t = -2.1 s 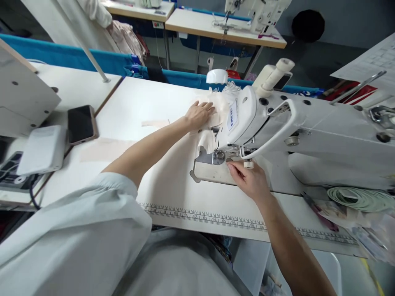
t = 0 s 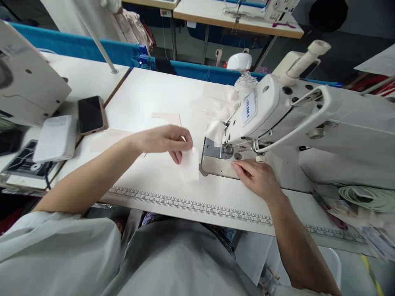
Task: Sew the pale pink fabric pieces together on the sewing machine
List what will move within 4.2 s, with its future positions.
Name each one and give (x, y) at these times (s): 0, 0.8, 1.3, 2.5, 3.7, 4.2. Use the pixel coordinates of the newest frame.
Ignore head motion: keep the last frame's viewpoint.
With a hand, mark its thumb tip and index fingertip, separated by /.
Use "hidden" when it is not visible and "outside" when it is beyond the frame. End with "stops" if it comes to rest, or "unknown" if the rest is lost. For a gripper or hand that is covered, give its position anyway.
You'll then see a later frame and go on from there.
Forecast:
curved pale pink fabric piece: (189, 163) (212, 175) (215, 182) (217, 175) (217, 177) (221, 175)
long pale pink fabric piece: (107, 141) (107, 141) (107, 141) (131, 146) (192, 186) (223, 175)
left hand: (192, 146)/(190, 150) (201, 186)/(209, 181) (196, 198)/(207, 193) (139, 148)/(139, 152) (197, 174)/(194, 176) (217, 159)/(216, 162)
right hand: (236, 167)/(231, 168) (226, 171)/(221, 163) (230, 168)/(224, 162) (231, 170)/(225, 163) (221, 200)/(208, 196) (228, 185)/(217, 183)

